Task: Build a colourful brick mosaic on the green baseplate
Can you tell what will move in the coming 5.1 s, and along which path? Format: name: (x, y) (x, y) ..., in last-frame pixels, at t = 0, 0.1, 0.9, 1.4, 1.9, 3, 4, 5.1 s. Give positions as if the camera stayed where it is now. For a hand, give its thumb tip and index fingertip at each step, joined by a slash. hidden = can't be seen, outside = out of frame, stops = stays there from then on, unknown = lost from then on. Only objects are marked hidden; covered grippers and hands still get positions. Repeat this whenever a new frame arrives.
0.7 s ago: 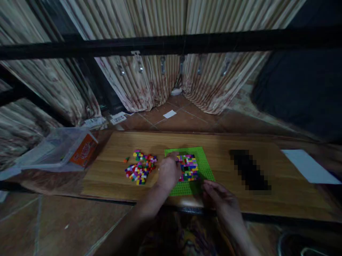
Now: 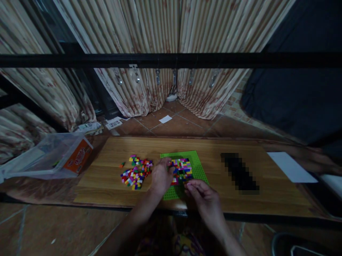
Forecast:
small pink brick: (186, 183) (186, 181) (170, 169) (171, 169) (172, 168) (173, 168) (172, 169) hidden
left hand: (172, 167)/(172, 161) (170, 167)/(170, 162) (165, 178)/(171, 172) (168, 178)/(173, 170) (168, 178)/(173, 169) (168, 180)/(174, 168) (168, 181)/(173, 169) (169, 179)/(175, 172)
right hand: (189, 186)/(187, 185) (188, 185)/(185, 183) (174, 170)/(173, 169) (174, 170)/(172, 168) (174, 170)/(171, 168) (175, 169)/(173, 168) (174, 169)/(172, 168) (173, 169)/(171, 171)

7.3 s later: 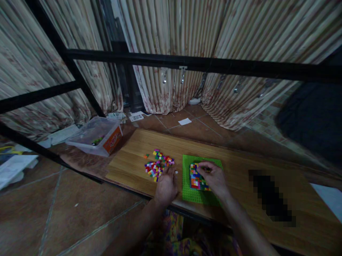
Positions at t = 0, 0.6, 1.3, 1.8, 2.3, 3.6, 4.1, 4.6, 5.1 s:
small white brick: (176, 172) (186, 172) (192, 170) (191, 170) (193, 170) hidden hidden hidden hidden
left hand: (174, 177)/(178, 169) (185, 173)/(189, 173) (190, 173)/(194, 171) (192, 173)/(193, 171) (193, 171)/(192, 170) (155, 189)/(157, 184) (153, 188)/(156, 180) (155, 184)/(160, 177) (166, 183)/(167, 188)
right hand: (198, 168)/(197, 166) (229, 187)/(228, 185) (226, 188)/(223, 186) (226, 188)/(223, 186) (226, 188)/(223, 186) (227, 189)/(225, 186) (166, 190)/(163, 187) (163, 184)/(161, 182) (169, 185)/(169, 181)

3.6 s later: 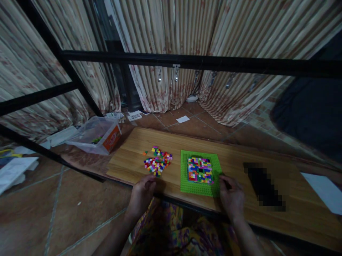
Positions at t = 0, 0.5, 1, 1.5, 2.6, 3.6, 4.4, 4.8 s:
small yellow brick: hidden hidden (159, 175) (161, 175) (168, 175) stops
small yellow brick: hidden hidden (162, 176) (166, 176) (215, 172) (215, 169) (212, 169) (211, 175)
left hand: (155, 184)/(157, 179) (152, 182)/(155, 175) (154, 179)/(159, 172) (164, 176)/(166, 181) (169, 176)/(170, 176) stops
right hand: (223, 181)/(221, 179) (165, 184)/(162, 181) (162, 179)/(160, 177) (168, 179)/(168, 176) (218, 173)/(215, 172) (216, 170)/(215, 169) (211, 169)/(211, 169) (214, 173)/(214, 168)

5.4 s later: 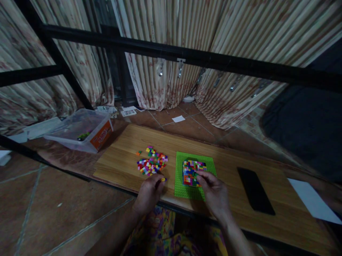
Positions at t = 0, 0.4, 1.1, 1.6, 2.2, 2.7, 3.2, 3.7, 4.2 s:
small yellow brick: (163, 180) (163, 180) (164, 180) (163, 180) (174, 190) (180, 201) (179, 179) (190, 173) (189, 173)
small yellow brick: (196, 174) (185, 171) hidden hidden hidden hidden hidden hidden hidden
left hand: (164, 182)/(166, 183) (164, 182)/(166, 183) (164, 182)/(166, 184) (165, 181)/(166, 184) (175, 191)/(176, 191) (182, 200)/(181, 205) (179, 181)/(180, 180) (189, 175)/(191, 173) (188, 175)/(191, 170)
right hand: (198, 176)/(195, 173) (188, 172)/(182, 173) (188, 173)/(183, 172) (188, 176)/(182, 171) (175, 193)/(173, 190) (184, 200)/(183, 199) (211, 192)/(210, 189) (211, 195)/(210, 193) (213, 193)/(212, 192)

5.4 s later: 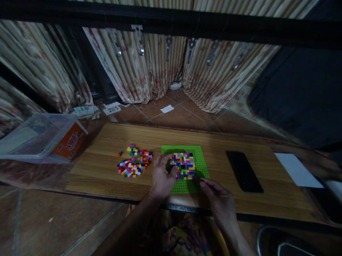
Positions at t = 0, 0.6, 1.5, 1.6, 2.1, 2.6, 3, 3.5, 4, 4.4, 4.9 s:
left hand: (175, 166)/(174, 156) (174, 167)/(171, 155) (177, 165)/(175, 154) (181, 165)/(178, 153) (186, 166)/(182, 152) (186, 166)/(182, 151) (185, 164)/(177, 148) (115, 186)/(113, 177) (129, 186)/(119, 165) (133, 187)/(127, 162) (130, 195)/(133, 187)
right hand: (201, 183)/(201, 179) (192, 170)/(188, 168) (199, 169)/(197, 165) (199, 167)/(199, 164) (194, 166)/(196, 162) (193, 167)/(195, 162) (204, 166)/(203, 163) (199, 195)/(197, 190) (140, 181)/(134, 178) (139, 178)/(137, 177) (140, 189)/(136, 182)

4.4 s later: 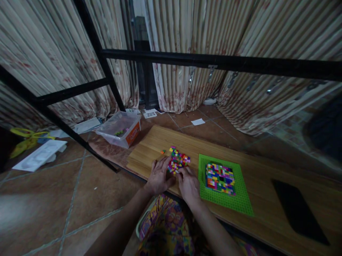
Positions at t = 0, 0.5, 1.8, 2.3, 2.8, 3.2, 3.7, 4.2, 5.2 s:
small pale pink brick: hidden (179, 180) (195, 197) (193, 189) (194, 182) (202, 177) (211, 173) (211, 173) (209, 171)
small lilac brick: hidden (181, 180) (244, 196) (233, 181) stops
left hand: (173, 179)/(172, 158) (177, 183)/(178, 178) (197, 199)/(195, 199) (194, 189)/(193, 189) (196, 185)/(193, 181) (203, 178)/(204, 179) (211, 174)/(215, 176) (210, 176)/(215, 171) (210, 173)/(209, 167)
right hand: (179, 174)/(176, 172) (183, 182)/(179, 176) (246, 197)/(242, 194) (236, 183)/(232, 181) (234, 182)/(233, 180) (231, 181)/(232, 180) (232, 181)/(232, 180) (231, 182)/(232, 180) (234, 180)/(234, 180)

